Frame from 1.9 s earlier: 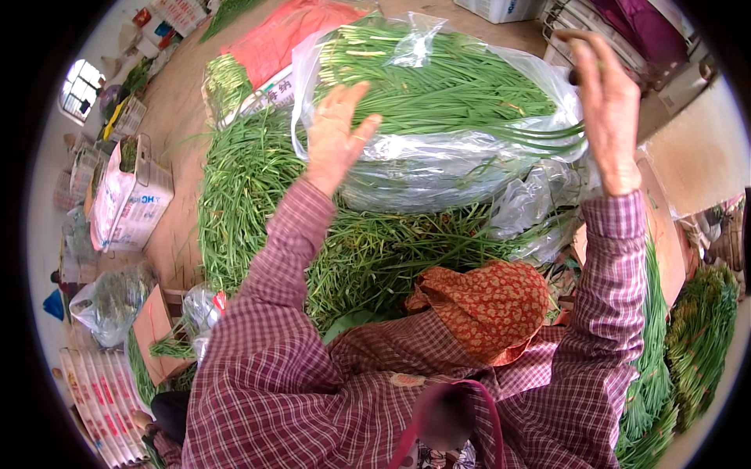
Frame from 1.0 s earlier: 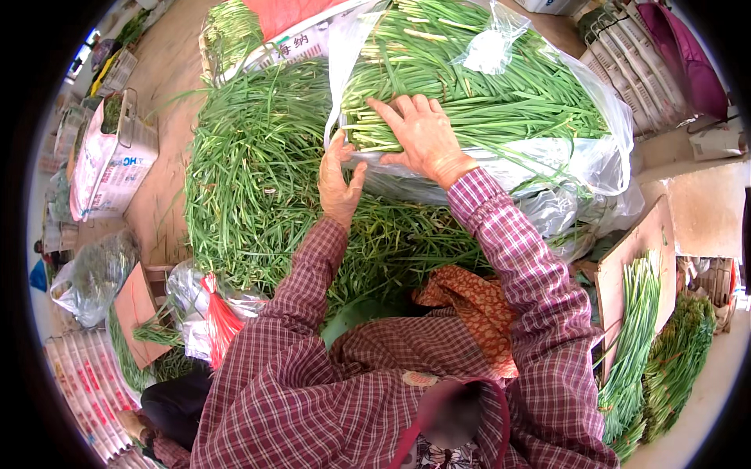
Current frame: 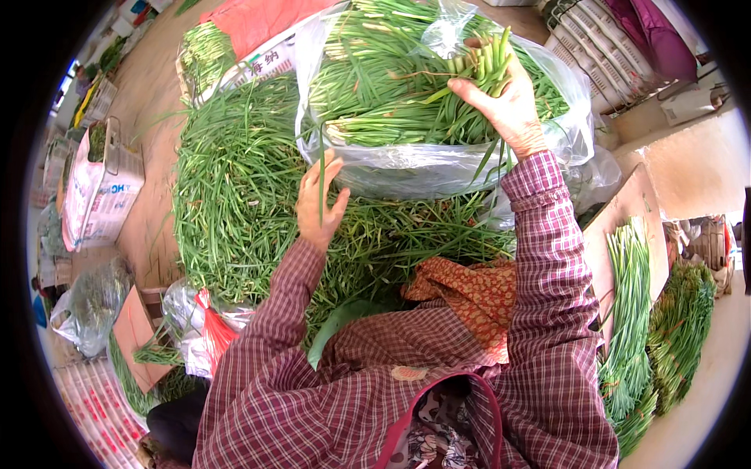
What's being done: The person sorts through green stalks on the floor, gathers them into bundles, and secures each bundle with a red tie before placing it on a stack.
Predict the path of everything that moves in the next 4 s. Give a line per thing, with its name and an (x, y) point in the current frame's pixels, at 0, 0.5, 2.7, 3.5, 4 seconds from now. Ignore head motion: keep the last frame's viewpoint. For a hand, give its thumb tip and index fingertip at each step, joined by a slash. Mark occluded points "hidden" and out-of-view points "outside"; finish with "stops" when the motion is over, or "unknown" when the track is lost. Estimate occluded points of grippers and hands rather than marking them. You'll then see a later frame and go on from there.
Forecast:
bunch of green stalks: (475, 94) (484, 88) (698, 256) (561, 247) (588, 233)
left hand: (345, 190)/(339, 162) (494, 154)/(473, 79) (484, 113)/(479, 130) (536, 178)/(515, 162) (436, 207)/(498, 17)

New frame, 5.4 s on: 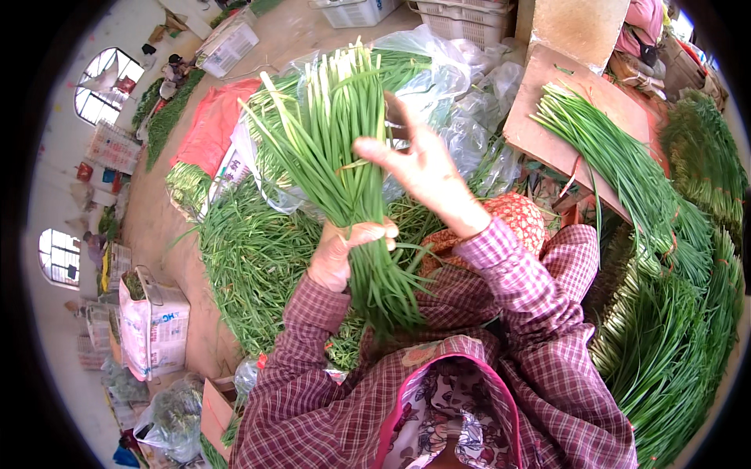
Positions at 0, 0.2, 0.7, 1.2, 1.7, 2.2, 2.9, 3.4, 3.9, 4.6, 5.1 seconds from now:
bunch of green stalks: (350, 188) (340, 185) (332, 193) (330, 199) (329, 199) (333, 202) (345, 202) (348, 191) (345, 170) (329, 171) (329, 184)
left hand: (378, 232)/(384, 215) (366, 235)/(367, 199) (340, 252)/(351, 226) (337, 258)/(347, 228) (333, 261)/(345, 227) (337, 258)/(347, 225) (349, 253)/(352, 216) (340, 244)/(341, 203) (325, 221)/(318, 181) (307, 198)/(309, 152) (291, 196)/(322, 143)
right hand: (362, 145)/(392, 95) (371, 134)/(394, 101) (458, 63)/(454, 58) (394, 116)/(407, 89) (428, 111)/(428, 89) (448, 85)/(448, 75) (474, 82)/(482, 69) (424, 82)/(425, 69) (413, 118)/(427, 112) (485, 103)/(493, 96) (392, 124)/(399, 111)

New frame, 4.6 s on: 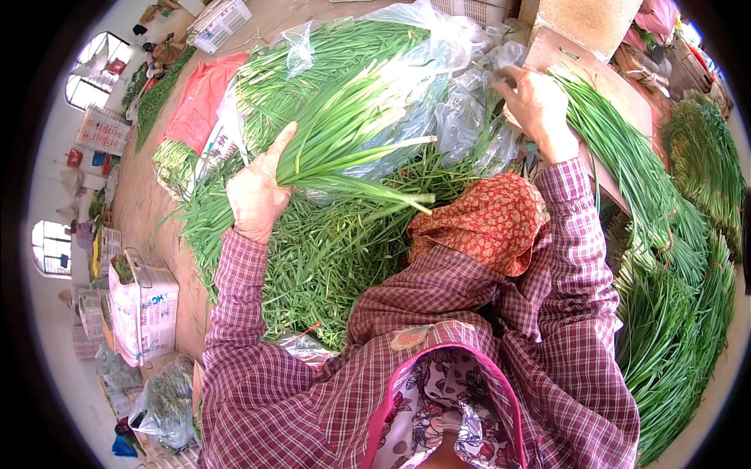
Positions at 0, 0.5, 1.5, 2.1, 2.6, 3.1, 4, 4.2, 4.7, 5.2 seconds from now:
bunch of green stalks: (317, 143) (316, 157) (314, 150) (314, 150) (312, 143) (314, 145) (308, 171) (311, 173) (319, 179) (332, 181)
left hand: (292, 172)/(296, 124) (276, 170)/(309, 113) (284, 164)/(291, 119) (293, 165)/(293, 118) (287, 167)/(283, 122) (287, 168)/(289, 117) (311, 205)/(317, 195) (313, 217)/(325, 203) (323, 225)/(335, 207) (336, 219)/(351, 216)
right hand: (487, 77)/(496, 70) (386, 94)/(394, 80) (406, 118)/(413, 105) (402, 118)/(408, 106) (421, 104)/(430, 93) (410, 112)/(431, 109) (472, 92)/(481, 86) (446, 92)/(448, 86) (445, 56)/(456, 56) (381, 115)/(385, 104)

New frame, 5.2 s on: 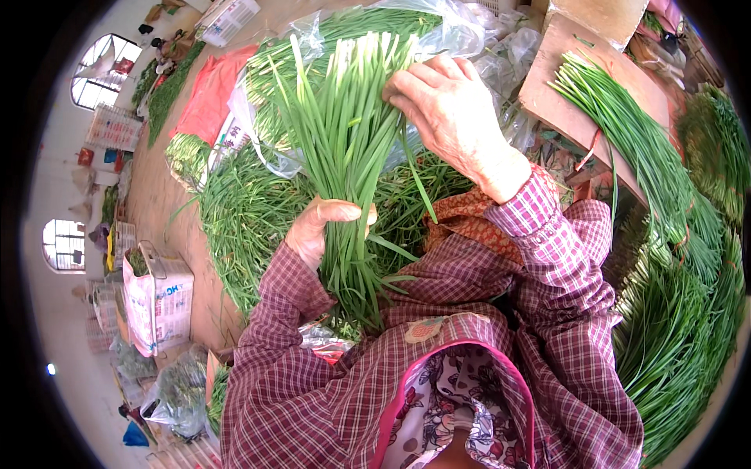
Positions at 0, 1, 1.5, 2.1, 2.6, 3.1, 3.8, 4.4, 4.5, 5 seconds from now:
bunch of green stalks: (347, 170) (359, 175) (356, 178) (359, 181) (362, 163) (359, 169) (354, 158) (474, 170) (487, 172) (458, 180)
left hand: (351, 208)/(366, 205) (353, 222)/(375, 215) (356, 224)/(371, 220) (355, 234)/(373, 223) (363, 219)/(382, 207) (358, 228)/(377, 216) (366, 214)/(389, 196) (489, 236)/(514, 211) (478, 259)/(504, 219) (343, 142)/(381, 92)
right hand: (396, 102)/(399, 91) (407, 73)/(409, 63) (485, 26)/(494, 21) (483, 23)/(487, 17) (462, 47)/(466, 27) (415, 76)/(431, 48) (534, 10)/(542, 11) (532, 116)/(432, 119) (538, 121)/(445, 124) (494, 137)/(414, 159)

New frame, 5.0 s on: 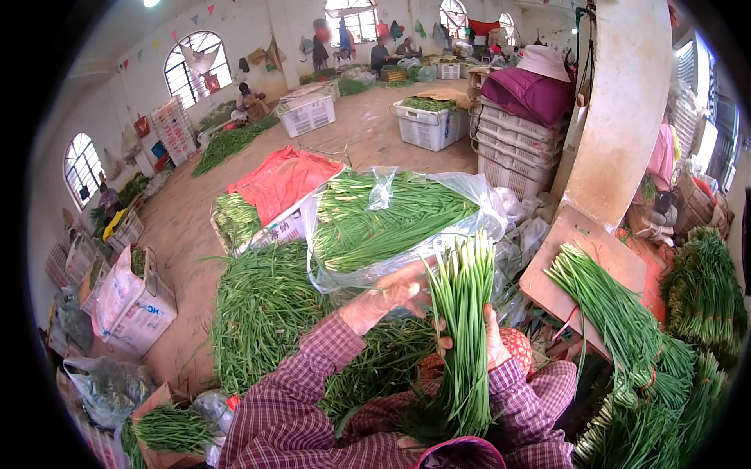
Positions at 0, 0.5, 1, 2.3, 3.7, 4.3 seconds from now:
bunch of green stalks: (466, 328) (474, 340) (468, 336) (456, 345) (441, 360) (373, 321)
left hand: (412, 284)/(433, 258) (370, 271)/(356, 274) (411, 285)/(418, 288) (455, 296)/(468, 268) (385, 256)/(392, 253) (348, 234)/(352, 236)
right hand: (496, 305)/(441, 309) (502, 304)/(446, 308) (497, 300)/(442, 305) (452, 267)/(443, 263) (550, 263)/(546, 267) (537, 205)/(534, 199)

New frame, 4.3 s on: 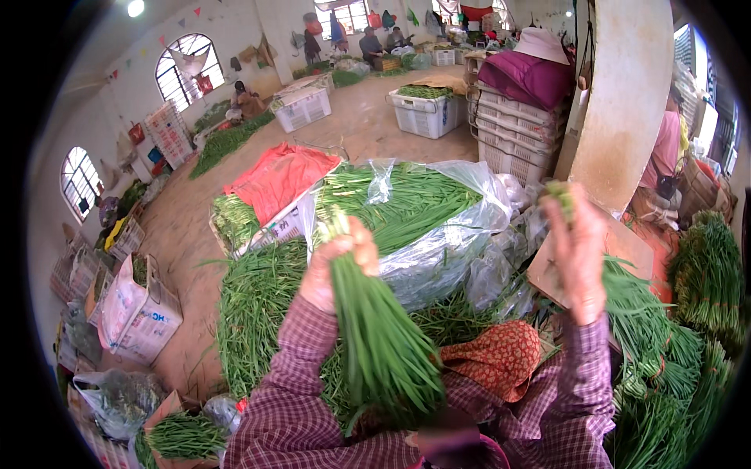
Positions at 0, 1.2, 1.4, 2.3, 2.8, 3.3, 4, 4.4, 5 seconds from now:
bunch of green stalks: (378, 328) (447, 373) (420, 334) (398, 293) (401, 296) (406, 295) (500, 367) (492, 364) (486, 366)
left hand: (349, 237)/(354, 239) (447, 316)/(471, 310) (388, 238)/(405, 217) (301, 224)/(300, 190) (316, 232)/(317, 202) (394, 246)/(401, 223) (526, 431)/(525, 426) (517, 436)/(516, 434) (537, 447)/(550, 441)
right hand: (549, 200)/(546, 193) (419, 289)/(416, 274) (417, 311)/(417, 233) (484, 277)/(484, 271) (460, 289)/(464, 277) (482, 284)/(488, 280) (568, 330)/(567, 325) (509, 351)/(515, 347) (491, 357)/(504, 352)

